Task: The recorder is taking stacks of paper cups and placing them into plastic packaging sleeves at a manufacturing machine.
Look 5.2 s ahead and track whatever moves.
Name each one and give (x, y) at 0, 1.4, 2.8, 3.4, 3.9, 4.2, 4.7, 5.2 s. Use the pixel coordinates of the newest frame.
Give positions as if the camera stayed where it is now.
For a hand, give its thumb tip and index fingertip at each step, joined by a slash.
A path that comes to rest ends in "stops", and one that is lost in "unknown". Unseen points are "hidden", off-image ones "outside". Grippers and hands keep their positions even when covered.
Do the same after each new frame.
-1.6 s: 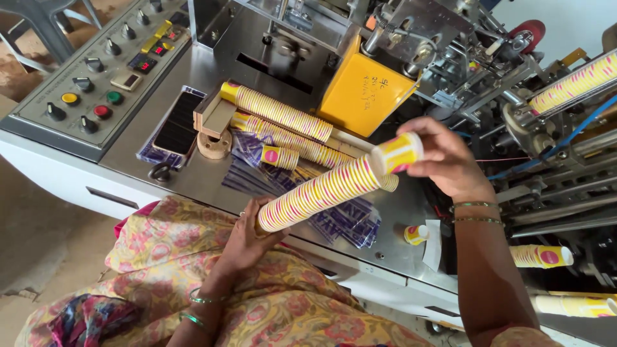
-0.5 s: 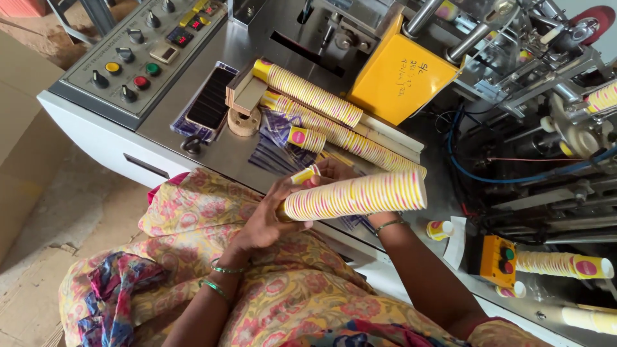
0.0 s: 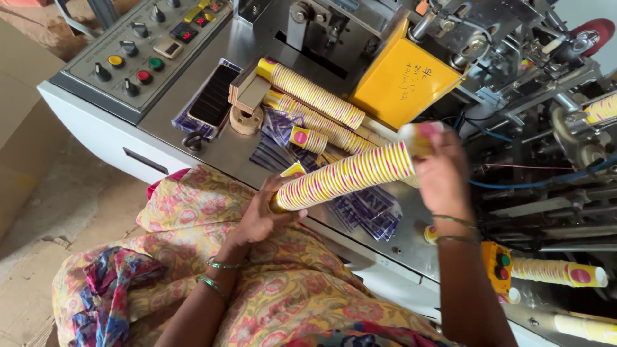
long stack of paper cups: (342, 178) (342, 164) (401, 132) stops
short stack of paper cups: (308, 140) (308, 140) (308, 140) (308, 140) (308, 140) (308, 140) (310, 142) (313, 179)
single yellow paper cup: (292, 172) (305, 214) (324, 169) (468, 204) (455, 226) (450, 225) stops
left hand: (304, 215)/(300, 178) (295, 201)/(312, 205) (303, 187)/(309, 179) (307, 193)/(310, 181) (306, 195)/(310, 186) (304, 195)/(308, 186) (298, 197)/(301, 188) (307, 188)/(298, 166)
right hand: (426, 141)/(421, 133) (335, 180)/(346, 133) (366, 130)/(363, 128) (449, 207)/(463, 205) (443, 224)/(456, 230) (434, 220)/(450, 221) (325, 152)/(328, 150) (338, 166)/(330, 172)

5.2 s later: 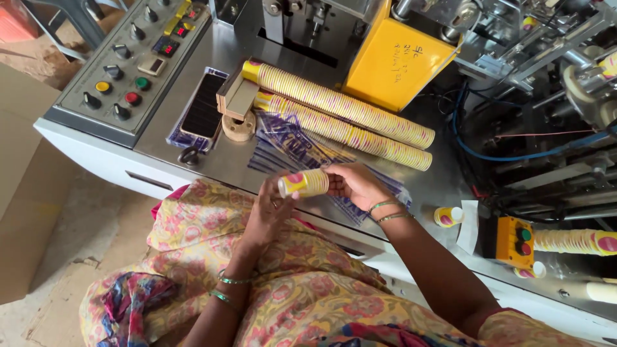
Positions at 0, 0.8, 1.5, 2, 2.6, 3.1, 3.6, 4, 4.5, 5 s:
short stack of paper cups: (304, 183) (383, 162) (380, 168) stops
clear plastic sleeve with purple print: hidden hidden (288, 144) (312, 187) (315, 199) (325, 194) (310, 202) (302, 201) (284, 208) (281, 198)
left hand: (296, 195)/(285, 173) (294, 197)/(293, 188) (286, 196)/(283, 188) (255, 178)/(271, 169) (290, 199)/(271, 215) (287, 192)/(275, 195) (285, 195)/(289, 183) (264, 183)/(263, 186) (276, 188)/(274, 181) (271, 196)/(265, 169)
right hand: (328, 166)/(321, 173) (396, 160)/(394, 161) (279, 127)/(288, 127) (311, 185)/(306, 190) (292, 187)/(292, 180) (307, 187)/(312, 189) (303, 190)/(310, 195) (288, 223)/(296, 225) (284, 200)/(280, 175) (287, 194)/(290, 184)

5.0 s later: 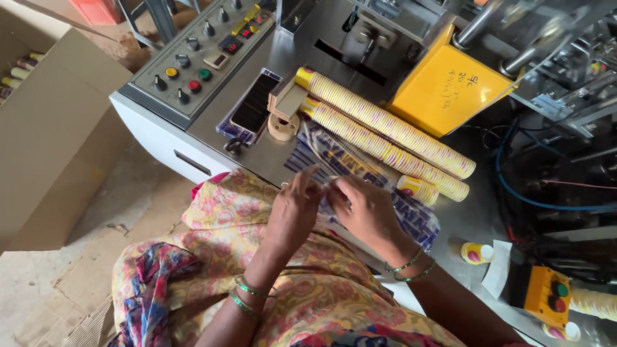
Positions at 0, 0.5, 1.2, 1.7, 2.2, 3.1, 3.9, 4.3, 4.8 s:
long stack of paper cups: (434, 149) (434, 149) (434, 149) (434, 149) (457, 149) (462, 158) stops
long stack of paper cups: (343, 99) (343, 99) (343, 99) (343, 99) (343, 99) (319, 97) (316, 224) (302, 218) (333, 209)
clear plastic sleeve with purple print: (326, 198) (325, 219) (327, 216) (327, 214) (326, 214) (315, 209) (357, 137) (298, 179) (331, 206)
left hand: (316, 194)/(316, 168) (315, 190)/(317, 185) (290, 175)/(291, 174) (293, 175)/(293, 175) (291, 174)/(292, 174) (286, 177)/(285, 175) (290, 122)/(294, 109) (310, 276)/(316, 253) (395, 282)/(413, 243)
right hand: (333, 195)/(337, 186) (331, 204)/(337, 213) (405, 142)/(415, 122) (396, 134)/(408, 119) (407, 123)/(403, 118) (320, 70)/(304, 77) (304, 197)/(310, 139) (354, 307)/(338, 260) (392, 239)/(387, 210)

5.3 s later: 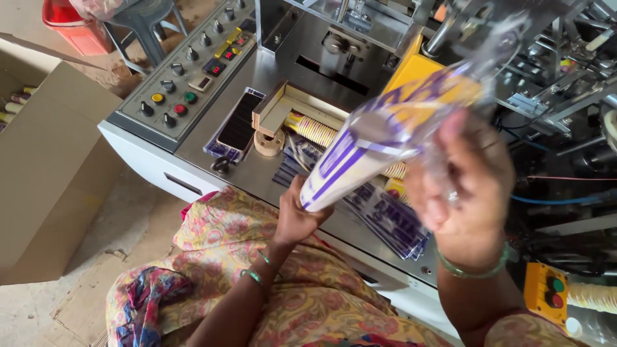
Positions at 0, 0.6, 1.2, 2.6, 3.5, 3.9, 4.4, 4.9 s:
long stack of paper cups: (347, 162) (325, 193) (324, 208) (311, 187) (310, 195) (347, 217) (333, 208) (320, 210)
clear plastic sleeve with purple print: (371, 140) (321, 178) (330, 198) (315, 172) (317, 185) (352, 209) (333, 198) (323, 204)
left hand: (332, 203)/(318, 183) (333, 164)/(319, 122) (331, 156)/(328, 146) (327, 178)/(284, 138) (282, 200)/(295, 196) (350, 219)/(355, 205) (319, 205)/(330, 175) (316, 196)/(320, 209)
right hand: (465, 130)/(444, 156) (358, 179)/(340, 178) (347, 185)/(347, 192) (351, 155)/(354, 153) (357, 194)/(356, 188) (354, 180)/(352, 172) (342, 181)/(334, 178) (328, 199)/(339, 181)

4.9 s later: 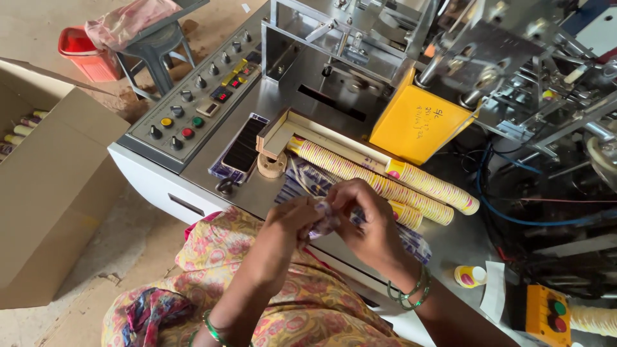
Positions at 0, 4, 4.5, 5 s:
left hand: (315, 210)/(318, 222) (186, 270)/(182, 272) (189, 264)/(183, 270) (193, 252)/(187, 250)
right hand: (326, 213)/(337, 196) (387, 162)/(394, 170) (440, 182)/(447, 170) (367, 160)/(376, 141)

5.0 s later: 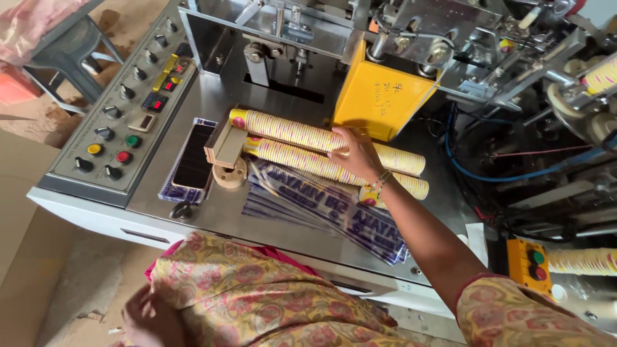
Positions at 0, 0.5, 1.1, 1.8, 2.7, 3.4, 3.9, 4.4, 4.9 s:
stack of yellow paper cups: (381, 155) (380, 154) (385, 153) (390, 153) (407, 154) (402, 157) (380, 155) stops
single yellow paper cup: hidden hidden hidden (315, 146) (264, 205) (261, 207) (263, 210) (373, 232) (447, 238)
left hand: (162, 291)/(154, 290) (313, 169)/(315, 162) (322, 144)/(321, 140) (318, 149)/(305, 144) (261, 212)/(253, 207) (260, 213)/(251, 207) (260, 216)/(254, 208) (308, 257)/(303, 228) (286, 238)/(286, 225)
right hand: (330, 154)/(335, 131) (334, 155)/(336, 132) (327, 151)/(331, 130) (342, 158)/(348, 134) (381, 153)/(386, 139) (374, 160)/(385, 145) (390, 163)/(413, 149) (367, 237)/(376, 224) (438, 234)/(456, 237)

